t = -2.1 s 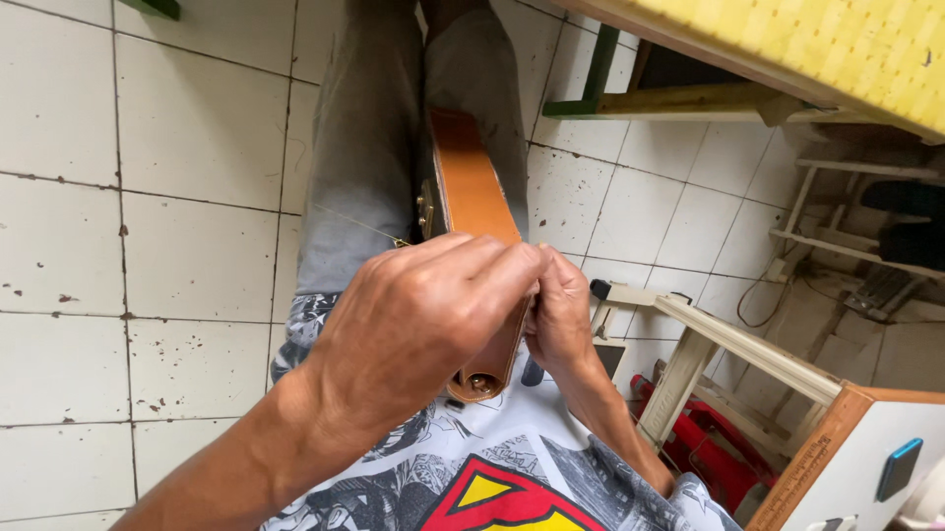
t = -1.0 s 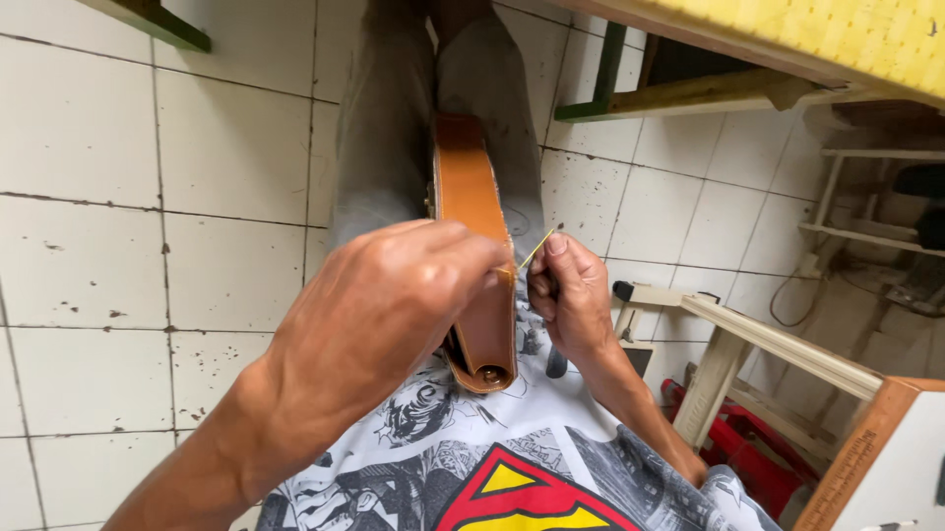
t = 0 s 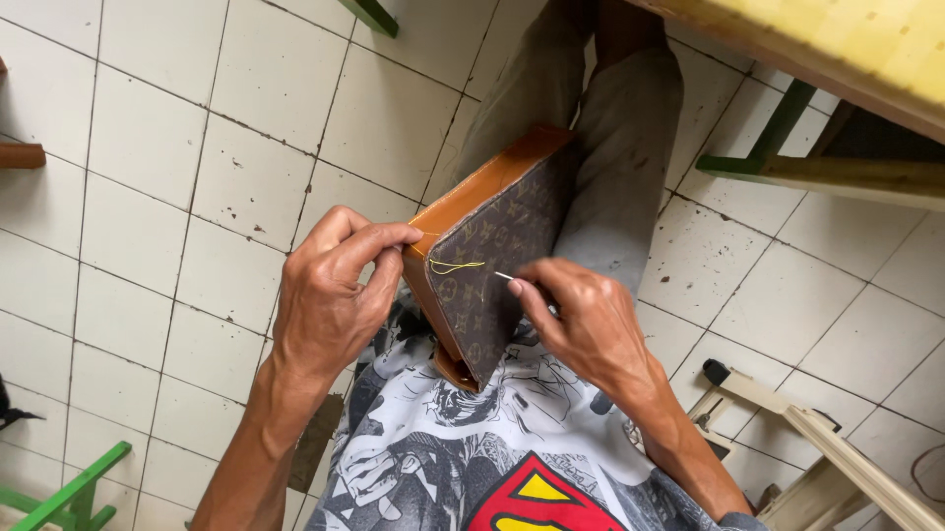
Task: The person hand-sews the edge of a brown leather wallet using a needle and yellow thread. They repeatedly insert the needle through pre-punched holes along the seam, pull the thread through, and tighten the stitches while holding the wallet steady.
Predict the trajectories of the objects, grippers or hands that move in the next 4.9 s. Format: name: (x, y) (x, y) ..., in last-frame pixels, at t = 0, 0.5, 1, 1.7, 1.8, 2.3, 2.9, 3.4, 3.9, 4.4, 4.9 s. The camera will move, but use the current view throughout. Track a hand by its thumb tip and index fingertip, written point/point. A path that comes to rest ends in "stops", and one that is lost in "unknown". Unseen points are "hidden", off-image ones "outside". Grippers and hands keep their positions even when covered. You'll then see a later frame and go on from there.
brown leather wallet: (484, 248) (480, 247) (476, 239) (482, 244) (482, 244) (494, 241) (484, 236) (477, 257) (455, 253) (446, 256) (449, 230)
sewing needle with dark handle: (511, 280) (475, 285) (470, 276) (799, 289) (795, 317) (560, 278) (560, 284) (526, 181) (485, 179) (467, 190) (617, 245)
yellow thread: (447, 264) (446, 269) (447, 268) (444, 255) (440, 254) (428, 247) (447, 254) (423, 219) (401, 201) hidden hidden
left hand: (389, 241)/(417, 231) (390, 244)/(418, 234) (391, 242)/(419, 233) (365, 253)/(382, 256) (351, 255)/(370, 264) (343, 241)/(356, 259) (414, 252)/(423, 235) (412, 201)/(384, 212) (380, 169)/(381, 195) (414, 254)/(407, 207) (388, 249)/(376, 211)
right hand: (514, 285)/(520, 286) (478, 286)/(484, 288) (471, 279)/(482, 280) (829, 269)/(817, 278) (823, 296)/(814, 309) (510, 289)/(528, 259) (516, 289)/(515, 277) (475, 181)/(495, 185) (440, 165)/(449, 172) (426, 183)/(439, 193) (594, 267)/(619, 244)

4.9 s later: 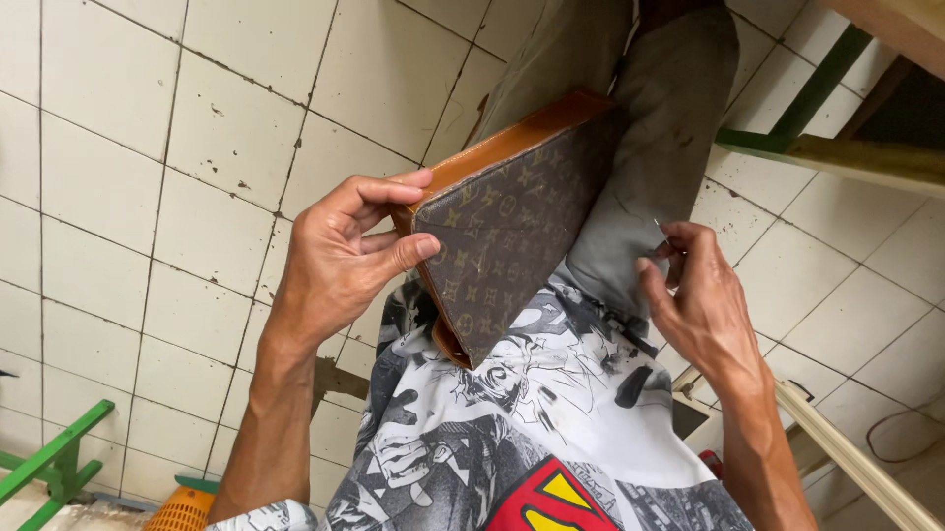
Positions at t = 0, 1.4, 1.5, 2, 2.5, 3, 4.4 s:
brown leather wallet: (499, 224) (527, 256) (554, 267) (622, 280) (561, 258) (553, 229) (656, 263)
sewing needle with dark handle: (667, 240) (525, 304) (561, 334) (643, 376) (527, 323) (493, 276) (660, 375)
yellow thread: hidden (489, 295) (523, 317) (609, 363) hidden hidden (646, 359)
left hand: (434, 246)/(420, 200) (485, 312)/(498, 276) (528, 336)/(536, 294) (614, 377)/(620, 346) (523, 350)/(511, 302) (479, 299)/(476, 258) (655, 375)/(659, 352)
right hand: (642, 264)/(668, 238) (553, 331)/(531, 303) (593, 367)/(574, 334) (648, 398)/(651, 377) (544, 347)/(532, 319) (511, 298)/(500, 275) (666, 399)/(667, 383)

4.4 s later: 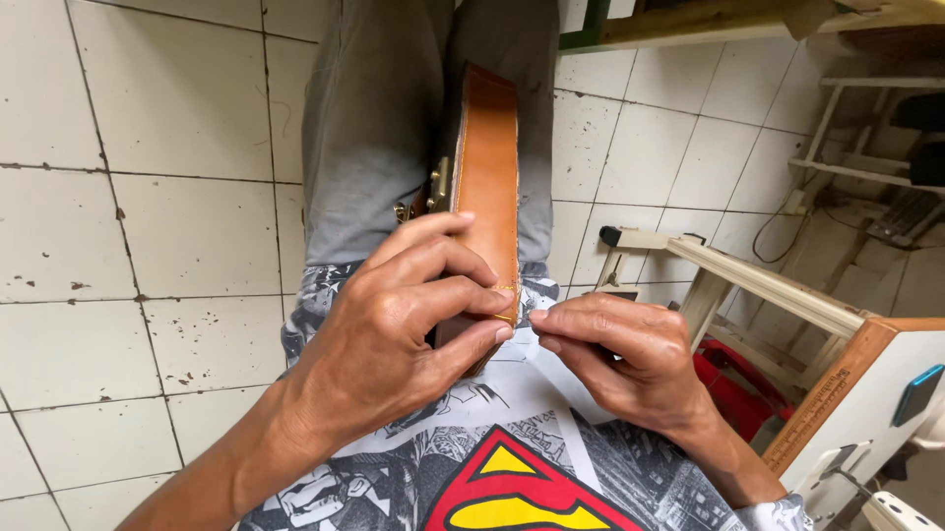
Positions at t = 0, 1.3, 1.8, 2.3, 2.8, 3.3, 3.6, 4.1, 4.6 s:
brown leather wallet: (484, 214) (454, 205) (483, 242) (465, 257) (466, 245) (469, 240) (467, 238) (489, 235) (499, 235)
sewing needle with dark handle: (529, 317) (501, 317) (510, 318) (508, 321) (550, 330) (554, 325) (556, 315) (575, 322) (598, 334)
yellow thread: (499, 316) (473, 312) (495, 323) (474, 328) (474, 322) (477, 319) (471, 316) (501, 320) (524, 327)
left hand: (513, 326)/(507, 305) (485, 323)/(476, 297) (503, 332)/(493, 315) (491, 342)/(478, 320) (502, 332)/(494, 315) (506, 332)/(498, 319) (505, 332)/(497, 315) (527, 331)/(522, 307) (542, 333)/(538, 315)
right hand: (542, 336)/(537, 322) (514, 326)/(507, 315) (534, 330)/(515, 310) (514, 326)/(511, 315) (529, 332)/(526, 316) (537, 327)/(532, 316) (541, 318)/(533, 313) (564, 327)/(551, 319) (577, 337)/(568, 323)

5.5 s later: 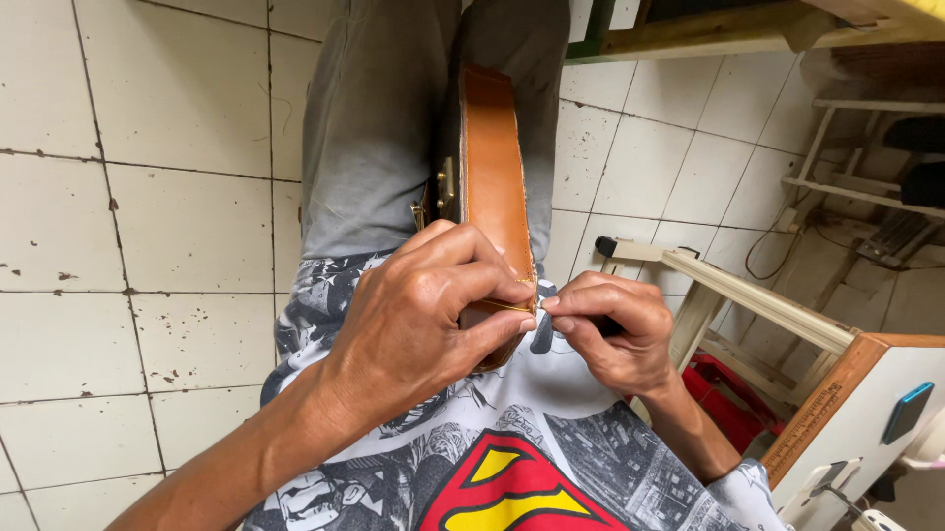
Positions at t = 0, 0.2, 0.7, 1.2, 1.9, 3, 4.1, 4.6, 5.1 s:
brown leather wallet: (490, 214) (489, 212) (490, 207) (524, 204) (518, 203) (492, 211) (520, 211) (517, 208) (497, 206)
sewing needle with dark handle: (576, 316) (565, 307) (564, 303) (607, 313) (603, 314) (556, 318) (590, 323) (588, 326) (566, 313)
yellow thread: (509, 305) (506, 303) (503, 301) (553, 305) (557, 302) (503, 308) (548, 310) (545, 307) (524, 303)
left hand: (535, 317)/(524, 294) (528, 313)/(520, 294) (526, 311)/(516, 291) (577, 314)/(568, 293) (569, 309)/(565, 296) (520, 321)/(511, 292) (562, 316)/(553, 298) (561, 311)/(550, 296) (534, 309)/(526, 294)
right hand: (557, 315)/(549, 305) (556, 313)/(545, 307) (553, 308)/(541, 308) (596, 317)/(583, 309) (585, 313)/(577, 307) (551, 326)/(529, 307) (593, 332)/(571, 305) (572, 325)/(563, 305) (550, 315)/(549, 304)

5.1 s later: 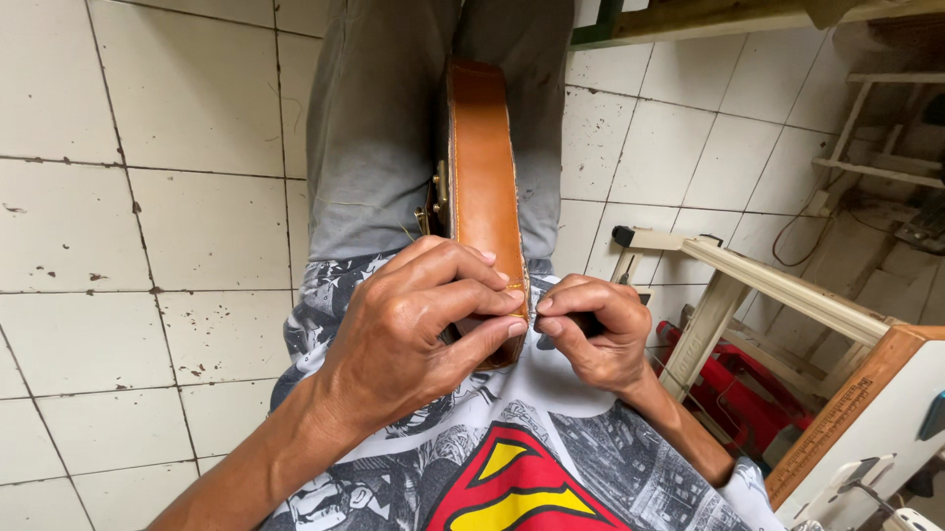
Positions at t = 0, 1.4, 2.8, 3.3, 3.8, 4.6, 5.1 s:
brown leather wallet: (484, 214) (444, 218) (424, 224) (492, 224) (487, 222) (487, 217) (487, 209)
sewing needle with dark handle: (564, 317) (506, 307) (472, 317) (565, 309) (563, 306) (563, 311) (571, 317)
yellow thread: (514, 313) (472, 310) (420, 318) (508, 320) (522, 310) (519, 318) (529, 321)
left hand: (525, 318)/(516, 303) (486, 326)/(471, 300) (435, 337)/(422, 299) (490, 324)/(468, 315) (514, 315)/(510, 309) (488, 317)/(507, 303) (493, 315)/(511, 325)
right hand: (547, 320)/(547, 308) (513, 315)/(515, 307) (461, 322)/(472, 315) (552, 312)/(553, 303) (553, 312)/(555, 299) (553, 309)/(552, 307) (553, 321)/(563, 312)

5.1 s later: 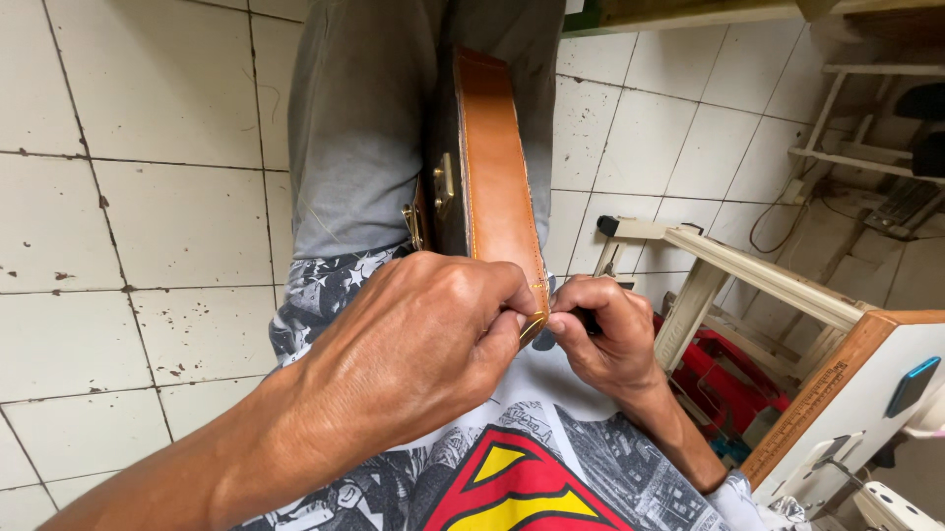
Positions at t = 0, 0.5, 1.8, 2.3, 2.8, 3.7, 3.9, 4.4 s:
brown leather wallet: (487, 207) (489, 209) (399, 254) (369, 252) (363, 243) (350, 239) (352, 241) (369, 240)
sewing needle with dark handle: (570, 314) (560, 310) hidden (358, 317) (345, 339) (328, 333) (390, 353) (726, 203)
yellow thread: (532, 322) (527, 319) (378, 321) (307, 318) (312, 315) (305, 307) (332, 312) (321, 313)
left hand: (496, 316)/(513, 326) (489, 311)/(522, 317) (310, 344)/(334, 326) (242, 334)/(277, 326) (243, 331)/(275, 322) (234, 327)/(267, 316) (225, 320)/(254, 309) (157, 279)/(165, 261)
right hand: (553, 319)/(561, 310) (549, 314)/(550, 305) (433, 220)/(420, 242) (366, 331)/(347, 312) (360, 343)/(354, 339) (351, 337)/(343, 337) (391, 361)/(387, 346) (757, 186)/(756, 182)

